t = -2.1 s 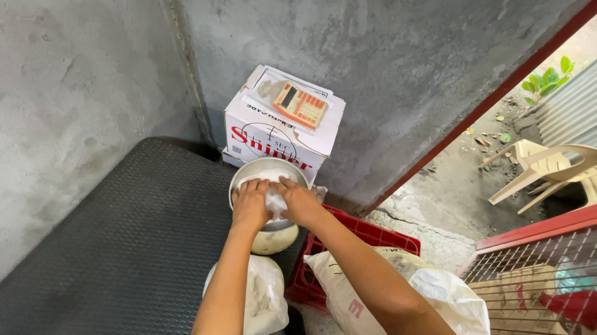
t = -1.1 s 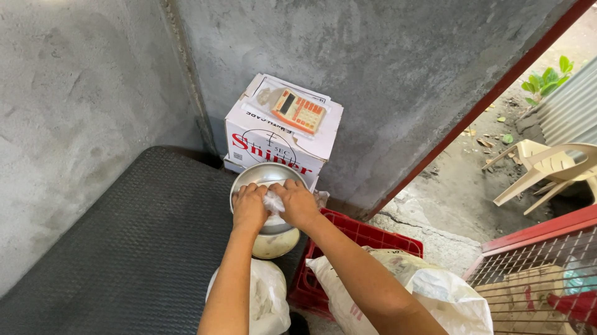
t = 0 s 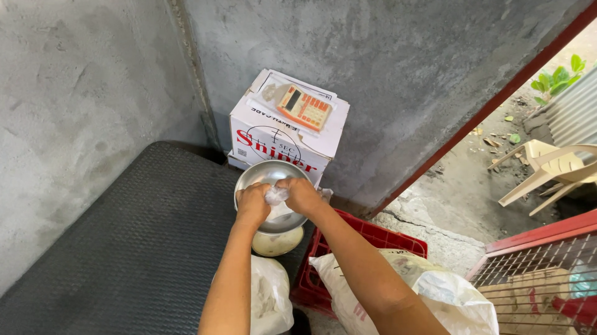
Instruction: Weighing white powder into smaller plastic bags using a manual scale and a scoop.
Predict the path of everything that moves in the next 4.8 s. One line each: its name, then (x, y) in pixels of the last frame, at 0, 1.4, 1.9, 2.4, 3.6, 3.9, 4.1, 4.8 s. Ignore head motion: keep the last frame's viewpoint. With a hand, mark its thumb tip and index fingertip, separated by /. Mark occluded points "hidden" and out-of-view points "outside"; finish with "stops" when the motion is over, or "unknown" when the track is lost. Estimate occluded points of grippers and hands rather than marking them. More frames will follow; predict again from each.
small plastic bag of white powder: (277, 200) (265, 200) (263, 199) (266, 201) (276, 200) (274, 200) (271, 201) (267, 196)
left hand: (265, 203)/(271, 188) (237, 191)/(237, 189) (245, 190)/(252, 181) (259, 189)/(271, 158) (271, 197)/(271, 192) (270, 197)/(268, 194) (269, 196)/(268, 192) (257, 186)/(257, 184)
right hand: (289, 199)/(275, 188) (294, 202)/(293, 197) (280, 188)/(271, 188) (265, 201)/(264, 197) (279, 197)/(277, 191) (279, 198)/(278, 193) (275, 200)/(273, 187) (277, 207)/(276, 202)

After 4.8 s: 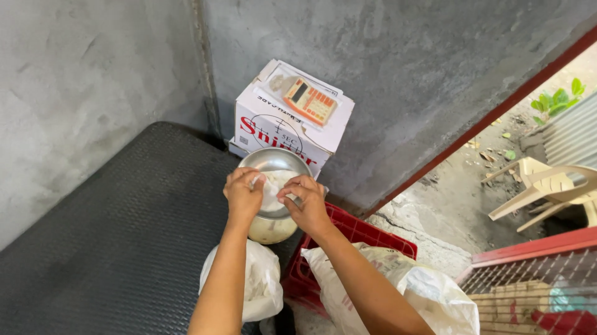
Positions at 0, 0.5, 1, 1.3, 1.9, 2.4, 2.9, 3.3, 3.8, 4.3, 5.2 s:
small plastic bag of white powder: (273, 190) (276, 193) (236, 262) outside outside outside outside outside outside stops
left hand: (264, 180)/(264, 179) (261, 196)/(263, 188) (209, 294)/(204, 287) outside outside outside outside outside outside outside outside
right hand: (282, 201)/(281, 196) (288, 186)/(286, 182) (243, 240)/(231, 236) outside outside outside outside outside outside outside outside

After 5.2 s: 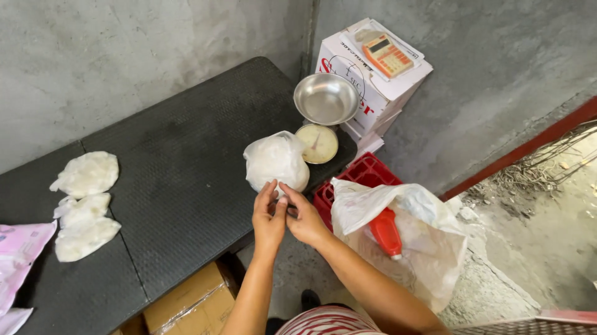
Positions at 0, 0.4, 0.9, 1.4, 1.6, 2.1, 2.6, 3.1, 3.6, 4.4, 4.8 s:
thin clear plastic bag: hidden hidden hidden (292, 152) (289, 151) (264, 242) (249, 308) (248, 301) (257, 286) (249, 289) (243, 296)
left hand: (283, 200)/(274, 182) (278, 155)/(275, 144) (291, 154)/(294, 145) (295, 142)/(297, 137) (280, 146)/(286, 141) (256, 251)/(243, 256) (237, 313)/(227, 307) outside/(218, 327) (220, 312)/(224, 311) (229, 325)/(221, 318) outside/(208, 325)
right hand: (281, 209)/(282, 184) (284, 189)/(288, 164) (278, 181)/(292, 159) (284, 189)/(295, 168) (304, 210)/(313, 186) (303, 277)/(306, 239) (245, 307)/(242, 299) (261, 285)/(251, 279) (276, 270)/(272, 266) (271, 286)/(258, 260) (279, 295)/(251, 276)

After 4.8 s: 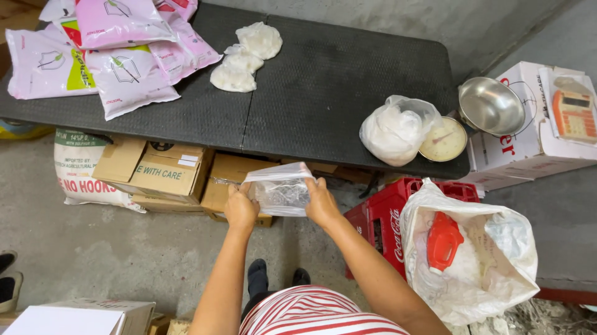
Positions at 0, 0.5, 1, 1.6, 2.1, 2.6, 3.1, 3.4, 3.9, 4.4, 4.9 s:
thin clear plastic bag: (279, 191) (274, 189) (306, 159) (431, 96) (489, 105) (498, 101) stops
red plastic scoop: (443, 241) (443, 241) (443, 241) (443, 241) (443, 241) (443, 241) (443, 241) (443, 241) (443, 241) (455, 243) (463, 253)
large white woven sack: (468, 253) (468, 253) (468, 253) (468, 253) (468, 253) (468, 253) (468, 253) (468, 253) (468, 253) (468, 253) (422, 267)
left hand: (255, 200)/(251, 180) (240, 200)/(244, 174) (282, 161)/(285, 128) (414, 90)/(436, 52) (479, 85)/(507, 58) (488, 85)/(508, 56) (502, 133)/(530, 112) (486, 197)/(514, 179) (462, 238)/(488, 221) (445, 197)/(457, 187) (424, 198)/(416, 200)
right hand: (311, 205)/(304, 175) (302, 204)/(302, 164) (327, 175)/(338, 140) (458, 113)/(491, 80) (514, 128)/(541, 103) (507, 118)/(548, 95) (495, 160)/(543, 143) (486, 266)/(538, 264) (440, 311)/(475, 309) (447, 263)/(468, 252) (458, 259)/(468, 266)

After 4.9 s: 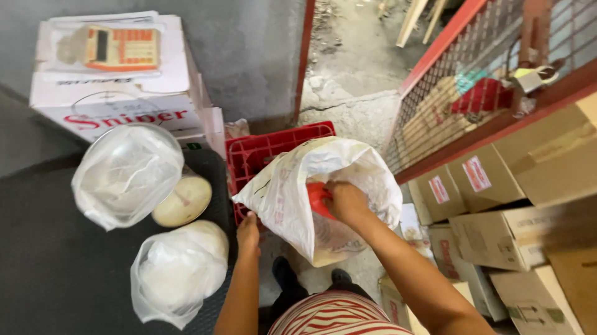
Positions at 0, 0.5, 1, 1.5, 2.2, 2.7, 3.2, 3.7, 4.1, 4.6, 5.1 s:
red plastic scoop: (319, 198) (359, 193) (356, 212) (344, 223) (312, 192) (305, 184) (319, 200) (372, 233) (335, 233) (160, 212) (119, 197)
large white woven sack: (319, 198) (301, 182) (315, 211) (308, 214) (318, 214) (319, 213) (320, 210) (322, 197) (311, 199) stops
left hand: (253, 212)/(254, 214) (233, 191)/(229, 198) (287, 190)/(272, 172) (324, 182)/(319, 149) (312, 161)/(306, 158) (308, 158)/(301, 156) (305, 164)/(298, 158) (298, 216)/(287, 204) (230, 263)/(208, 256) (153, 247)/(117, 232) (145, 240)/(111, 229)
right hand: (325, 200)/(327, 189) (367, 199)/(370, 194) (368, 222)/(369, 208) (358, 233)/(358, 228) (320, 208)/(318, 199) (314, 195)/(313, 189) (328, 215)/(333, 205) (397, 248)/(400, 244) (366, 239)/(371, 233) (186, 205)/(178, 190) (140, 186)/(131, 183)

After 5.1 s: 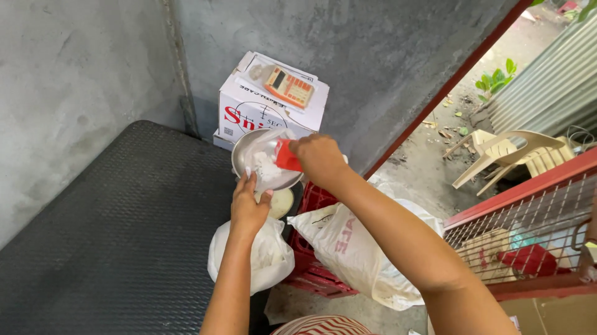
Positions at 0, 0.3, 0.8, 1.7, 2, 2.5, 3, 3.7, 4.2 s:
red plastic scoop: (288, 155) (319, 180) (416, 258) (395, 257) (372, 244) (369, 239) (362, 235) (379, 239) (424, 288)
large white woven sack: (366, 246) (366, 246) (366, 246) (366, 246) (381, 251) (389, 253) (394, 253) (396, 253) (395, 243)
left hand: (270, 193)/(254, 173) (282, 204)/(260, 179) (378, 277)/(363, 250) (395, 251)/(386, 223) (379, 221)/(367, 197) (384, 214)/(377, 208) (391, 214)/(385, 211) (387, 216)/(381, 205) (412, 264)/(404, 247)
right hand: (305, 156)/(301, 152) (337, 185)/(345, 183) (435, 267)/(439, 268) (403, 272)/(408, 266) (383, 256)/(382, 250) (374, 248)/(378, 242) (369, 239)/(370, 236) (384, 250)/(388, 246) (435, 304)/(444, 304)

